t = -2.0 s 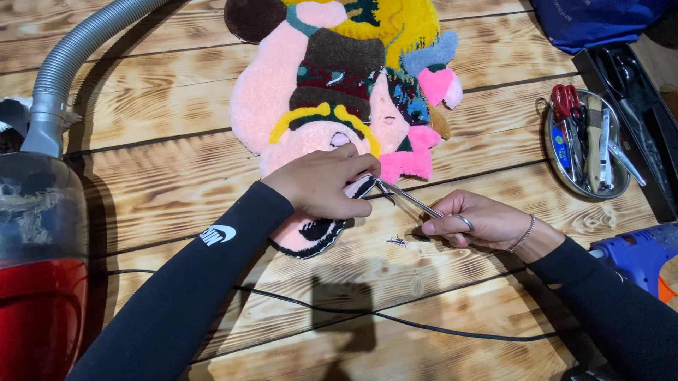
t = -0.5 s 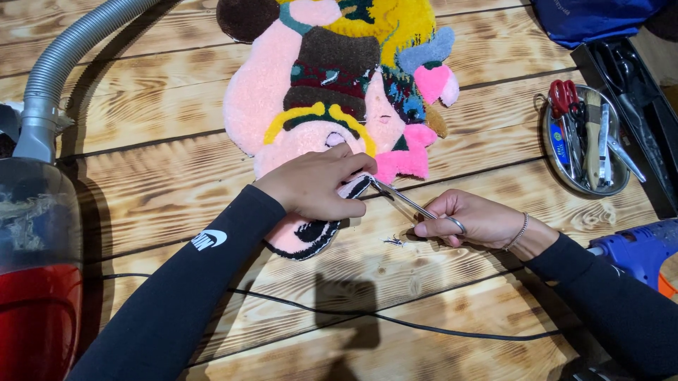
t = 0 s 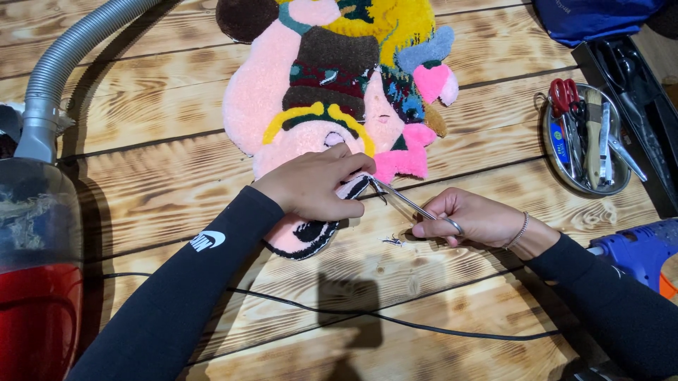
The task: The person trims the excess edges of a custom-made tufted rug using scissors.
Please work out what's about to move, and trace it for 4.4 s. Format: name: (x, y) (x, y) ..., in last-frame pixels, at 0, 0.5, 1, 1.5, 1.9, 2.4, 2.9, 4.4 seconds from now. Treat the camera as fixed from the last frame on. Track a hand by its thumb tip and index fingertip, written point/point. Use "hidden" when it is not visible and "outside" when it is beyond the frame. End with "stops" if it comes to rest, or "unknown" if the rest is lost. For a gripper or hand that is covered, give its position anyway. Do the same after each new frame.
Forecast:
right hand: (417, 234)/(439, 242) (418, 242)/(450, 251) (408, 242)/(443, 250) (411, 237)/(417, 250) (405, 239)/(411, 252) (413, 222)/(427, 237) (399, 242)/(410, 259) (406, 235)/(408, 250)

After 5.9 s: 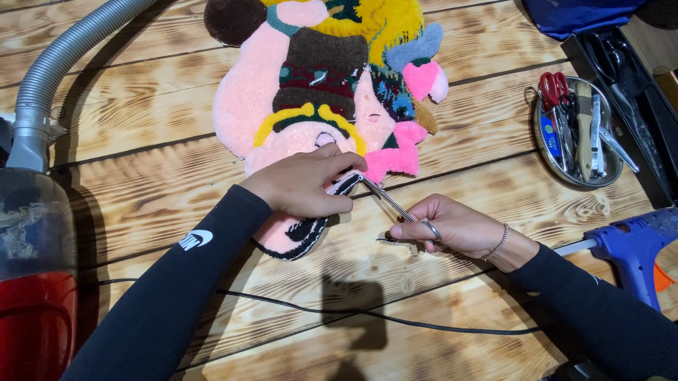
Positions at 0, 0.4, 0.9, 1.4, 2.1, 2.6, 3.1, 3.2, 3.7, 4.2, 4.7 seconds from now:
silver metal scissors: (394, 205) (394, 206) (394, 207) (393, 209) (398, 204) (431, 223) (431, 223) (431, 223) (431, 223) (431, 223) (437, 216)
left hand: (347, 210)/(362, 168) (347, 210)/(361, 169) (346, 210)/(360, 168) (345, 210)/(359, 170) (335, 195)/(355, 174) (336, 196)/(354, 170) (340, 205)/(353, 169) stops
right hand: (395, 233)/(400, 247) (394, 236)/(405, 248) (394, 236)/(413, 246) (395, 240)/(423, 251) (393, 216)/(407, 201) (356, 189)/(356, 173) (357, 175)/(366, 182) (358, 172)/(368, 180) (368, 182)/(371, 189) (367, 128)/(356, 122) (441, 215)/(450, 202)

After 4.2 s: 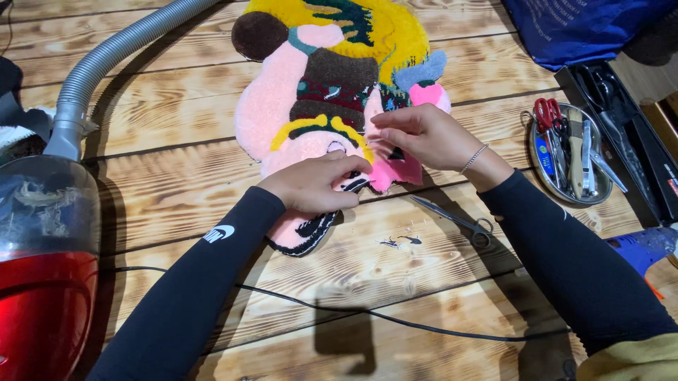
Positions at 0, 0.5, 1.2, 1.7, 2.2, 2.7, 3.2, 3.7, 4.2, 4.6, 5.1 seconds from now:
silver metal scissors: (449, 216) (450, 214) (462, 211) (450, 205) (466, 223) (384, 242) (382, 244) (373, 234) (376, 232) (380, 230) (383, 230)
left hand: (354, 203)/(368, 171) (356, 206)/(371, 178) (353, 221)/(355, 188) (365, 224)/(360, 198) (359, 198)/(356, 183) (350, 181)/(348, 182) (359, 235)/(350, 195) (353, 208)/(347, 194) (356, 210)/(367, 176) (363, 210)/(364, 181) (362, 209)/(366, 173)
right hand: (383, 134)/(373, 128) (450, 219)/(459, 207) (468, 222)/(471, 208) (452, 202)/(449, 208) (451, 244)/(418, 244) (379, 261)/(390, 285) (385, 259)/(386, 281) (367, 249)/(367, 272) (369, 243)/(369, 272) (374, 239)/(369, 264) (382, 234)/(372, 259)

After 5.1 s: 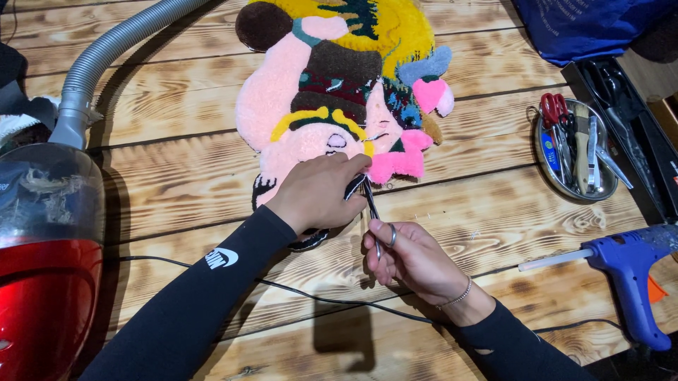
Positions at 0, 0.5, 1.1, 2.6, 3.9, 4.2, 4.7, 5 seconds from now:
left hand: (359, 199)/(365, 163) (362, 200)/(362, 176) stops
right hand: (378, 223)/(369, 248) (384, 216)/(374, 240) (378, 223)/(368, 247) (377, 225)/(379, 251) (375, 226)/(377, 254) (374, 223)/(374, 250) (363, 229)/(371, 260) (367, 225)/(366, 253)

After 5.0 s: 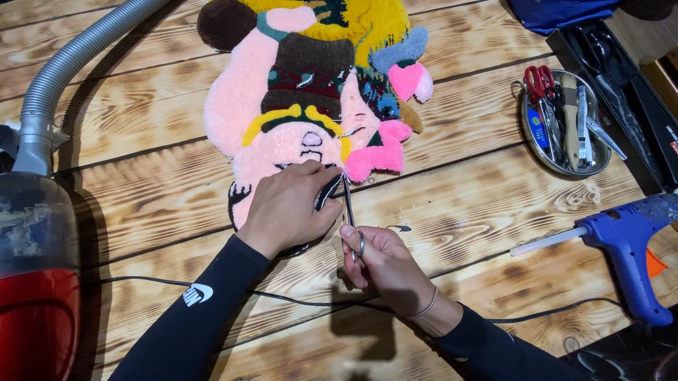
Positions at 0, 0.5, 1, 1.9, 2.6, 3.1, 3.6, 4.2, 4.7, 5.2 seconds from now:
silver metal scissors: (350, 214) (346, 214) (343, 213) (365, 215) (373, 213) (375, 210) (376, 208) (377, 213) (381, 207) (389, 195)
right hand: (345, 228)/(347, 257) (338, 228)/(338, 258) (335, 224)/(333, 257) (363, 234)/(382, 267) (380, 231)/(394, 260) (380, 225)/(394, 254) (381, 221)/(392, 249) (383, 229)/(396, 257) (390, 222)/(403, 250) (412, 197)/(412, 224)

